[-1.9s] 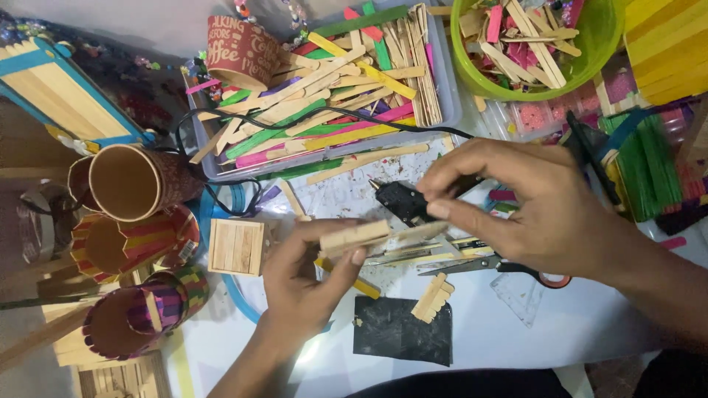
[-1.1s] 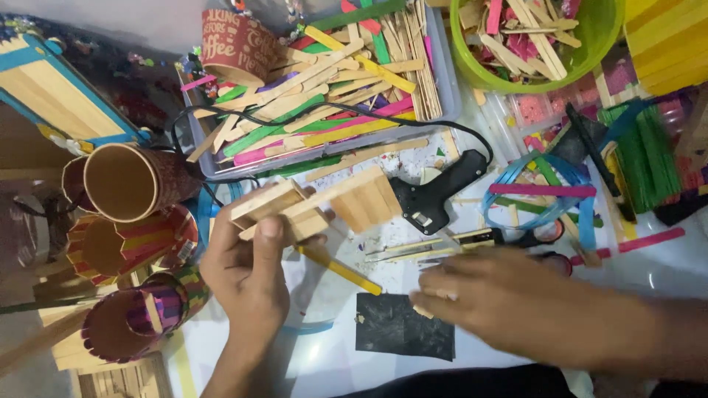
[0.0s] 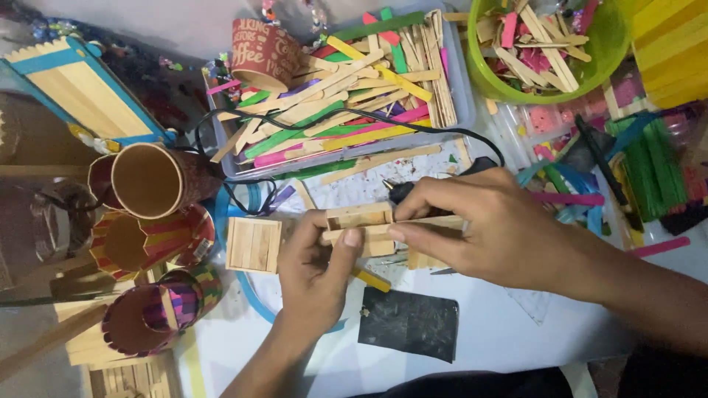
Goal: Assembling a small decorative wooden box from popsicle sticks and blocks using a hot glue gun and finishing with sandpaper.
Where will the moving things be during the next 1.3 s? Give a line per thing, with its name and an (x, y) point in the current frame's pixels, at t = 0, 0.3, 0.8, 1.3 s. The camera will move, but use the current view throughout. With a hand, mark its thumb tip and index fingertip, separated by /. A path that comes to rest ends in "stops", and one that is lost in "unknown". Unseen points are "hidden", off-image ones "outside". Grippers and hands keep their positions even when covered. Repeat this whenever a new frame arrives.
popsicle-stick box with attached panel: (382, 232) (385, 230) (388, 230) (412, 207)
left hand: (355, 234)/(356, 218) (339, 235)/(362, 218) (338, 238)/(364, 204) (358, 218)/(393, 182)
right hand: (394, 235)/(395, 223) (400, 231)/(398, 217) (404, 232)/(402, 220) (427, 211)/(423, 180)

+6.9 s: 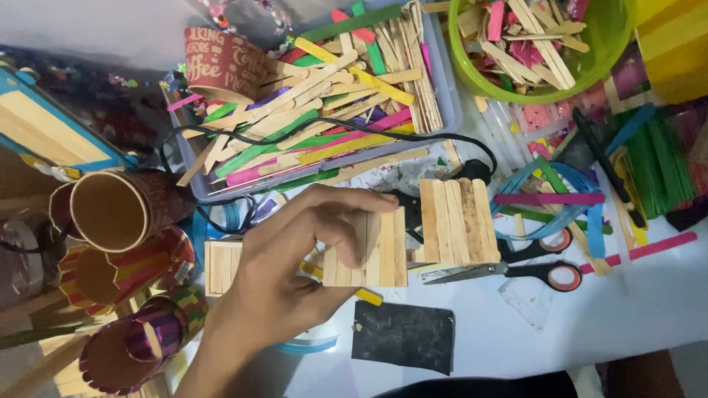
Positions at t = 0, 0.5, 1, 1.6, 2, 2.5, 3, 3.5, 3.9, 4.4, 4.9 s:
popsicle-stick box with attached panel: (400, 238) (402, 241) (377, 222) (376, 259) (374, 236) (369, 232) (361, 225) (369, 221) (365, 226) (369, 226) (376, 232)
black hot glue gun: (426, 193) (426, 193) (426, 193) (433, 209) (479, 182) stops
pale yellow utility knife: hidden hidden (453, 261) (453, 261) (453, 261) (453, 261) (416, 270) (384, 277) (391, 281) (394, 304) (434, 273)
left hand: (353, 255)/(348, 266) (354, 263)/(346, 272) (313, 275)/(320, 258) (354, 294)/(335, 281) (374, 277)/(354, 224) (373, 265)/(353, 212) (340, 248)/(362, 214) (359, 242)/(359, 217) (359, 241)/(354, 215) (362, 247)/(357, 216) (363, 249)/(362, 223)

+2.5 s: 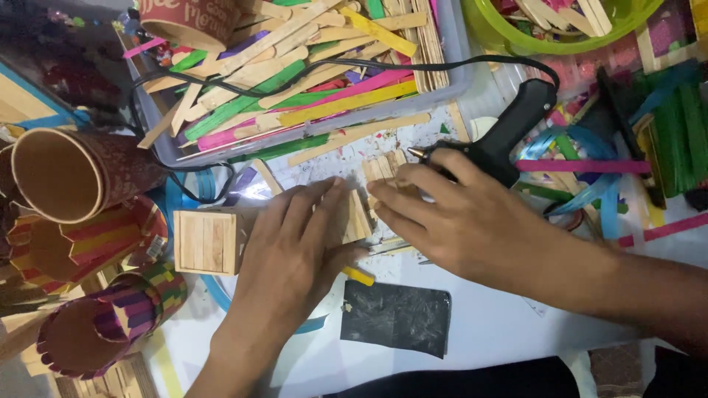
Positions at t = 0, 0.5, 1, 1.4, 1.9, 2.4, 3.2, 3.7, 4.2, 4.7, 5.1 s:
pale yellow utility knife: (392, 244) (386, 248) (381, 251) (395, 259) (391, 280) (432, 245) (418, 243) (411, 233) (416, 240) (424, 222) (408, 213)
left hand: (364, 242)/(344, 183) (329, 223)/(354, 186) (349, 217)/(350, 188) (350, 216)/(344, 186) (353, 222)/(348, 187) (354, 224)/(353, 195) (347, 220)/(352, 186) (342, 212)/(346, 184) (344, 211)/(358, 180) (337, 207)/(360, 184) (344, 206)/(358, 183)
right hand: (410, 217)/(383, 203) (380, 225)/(380, 226) (403, 263)/(389, 253) (402, 273)/(385, 264) (388, 287)/(386, 285) (438, 242)/(407, 249) (429, 247)/(418, 232) (413, 239)/(415, 223) (432, 256)/(414, 235) (459, 228)/(415, 205) (450, 217)/(399, 209)

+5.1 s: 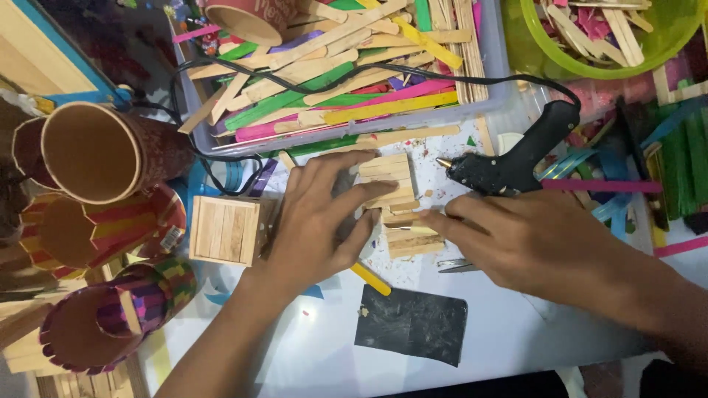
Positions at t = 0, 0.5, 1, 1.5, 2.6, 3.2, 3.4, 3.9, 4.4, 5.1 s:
popsicle-stick box with attached panel: (398, 203) (399, 207) (401, 206) (401, 209) (417, 207) stops
pale yellow utility knife: (431, 220) (427, 213) (442, 212) (428, 213) (460, 221) (451, 215) (457, 210) (469, 213) stops
left hand: (371, 208)/(389, 186) (371, 212)/(395, 192) (372, 208)/(398, 188) (383, 200)/(393, 188) (392, 193)/(407, 179) (391, 214)/(406, 186) (395, 214)/(407, 186) (387, 210)/(407, 186) (393, 198)/(411, 188) (406, 193)/(416, 183)
right hand: (472, 226)/(424, 215) (467, 219)/(438, 209) (472, 218)/(434, 211) (475, 216)/(435, 213) (496, 232)/(460, 217) (500, 223)/(454, 205) (521, 205)/(466, 201) (504, 217)/(444, 213) (506, 207)/(442, 209) (513, 204)/(439, 209)

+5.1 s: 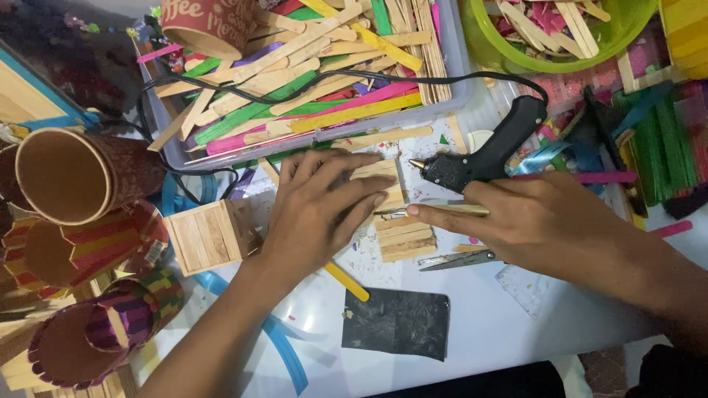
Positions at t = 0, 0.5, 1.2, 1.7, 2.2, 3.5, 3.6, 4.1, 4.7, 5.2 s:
pale yellow utility knife: (445, 209) (445, 208) (445, 210) (445, 209) (460, 209) (455, 207) (449, 215) (444, 210) (456, 207) (447, 211)
right hand: (490, 201)/(415, 210) (488, 204)/(419, 209) (485, 207)/(418, 210) (492, 202)/(417, 210) (509, 205)/(429, 208) (500, 211)/(425, 209) (496, 209)/(422, 211) (493, 206)/(417, 210) (503, 209)/(427, 206) (497, 207)/(420, 209)

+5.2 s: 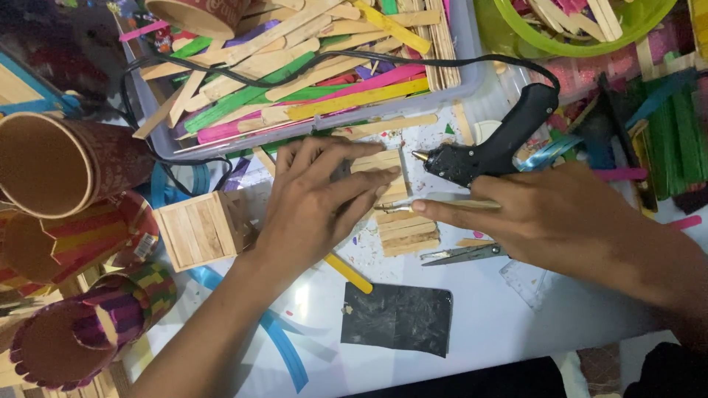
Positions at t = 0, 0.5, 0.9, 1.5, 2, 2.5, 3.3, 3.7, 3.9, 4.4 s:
pale yellow utility knife: (451, 203) (458, 199) (451, 203) (450, 201) (461, 201) (463, 205) (452, 207) (452, 200) (454, 201) (466, 198)
right hand: (503, 199)/(423, 201) (514, 201)/(427, 196) (511, 201)/(426, 202) (508, 199)/(423, 200) (526, 202)/(435, 198) (518, 221)/(446, 209) (511, 213)/(424, 206) (513, 205)/(426, 198) (516, 203)/(427, 198) (522, 201)/(441, 198)

